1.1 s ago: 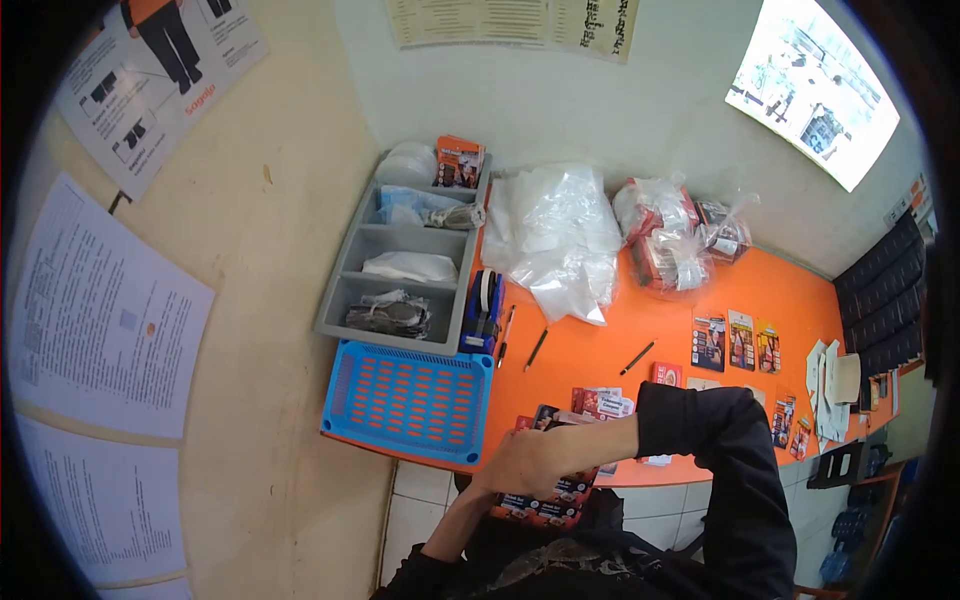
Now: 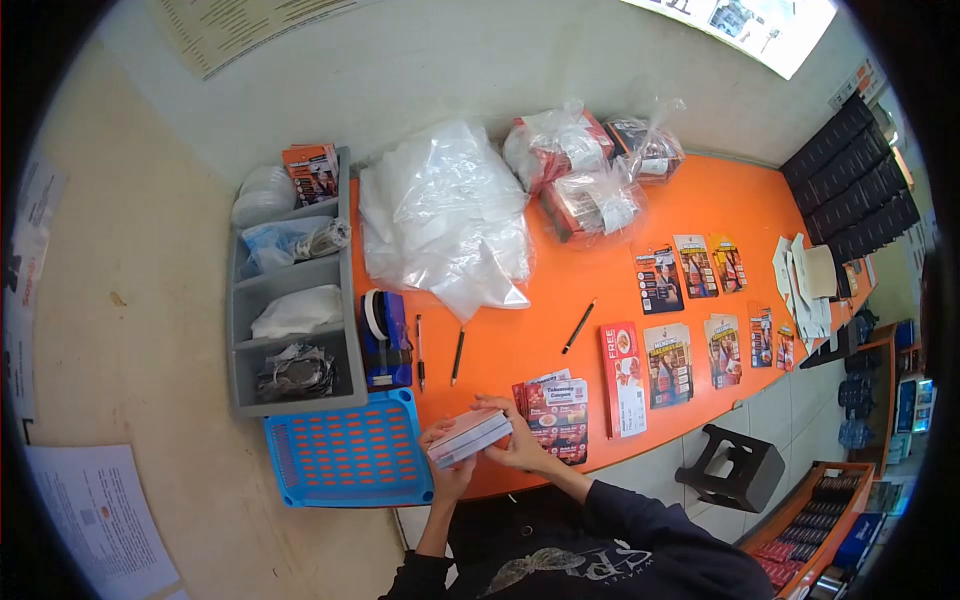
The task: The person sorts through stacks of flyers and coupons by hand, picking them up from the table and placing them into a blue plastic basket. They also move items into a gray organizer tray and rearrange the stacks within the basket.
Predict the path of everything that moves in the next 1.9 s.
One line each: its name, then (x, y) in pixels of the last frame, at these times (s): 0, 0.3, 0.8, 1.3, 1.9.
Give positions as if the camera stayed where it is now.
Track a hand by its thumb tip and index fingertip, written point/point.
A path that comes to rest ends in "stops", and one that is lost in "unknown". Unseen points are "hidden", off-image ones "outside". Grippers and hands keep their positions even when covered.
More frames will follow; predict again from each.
stack of dark blue and orange coupon flyers: (470, 438) (462, 437) (478, 442) (438, 447) (470, 445)
stack of red coupon flyers: (555, 418) (555, 418) (535, 417) (589, 420) (563, 446)
left hand: (476, 448)/(445, 434) (462, 452)/(441, 431) (477, 443)/(453, 432) (425, 452)/(420, 427) (474, 449)/(468, 433)
right hand: (488, 443)/(484, 407) (494, 444)/(502, 392) (522, 433)/(573, 403) (594, 436)/(613, 414) (578, 456)/(580, 410)

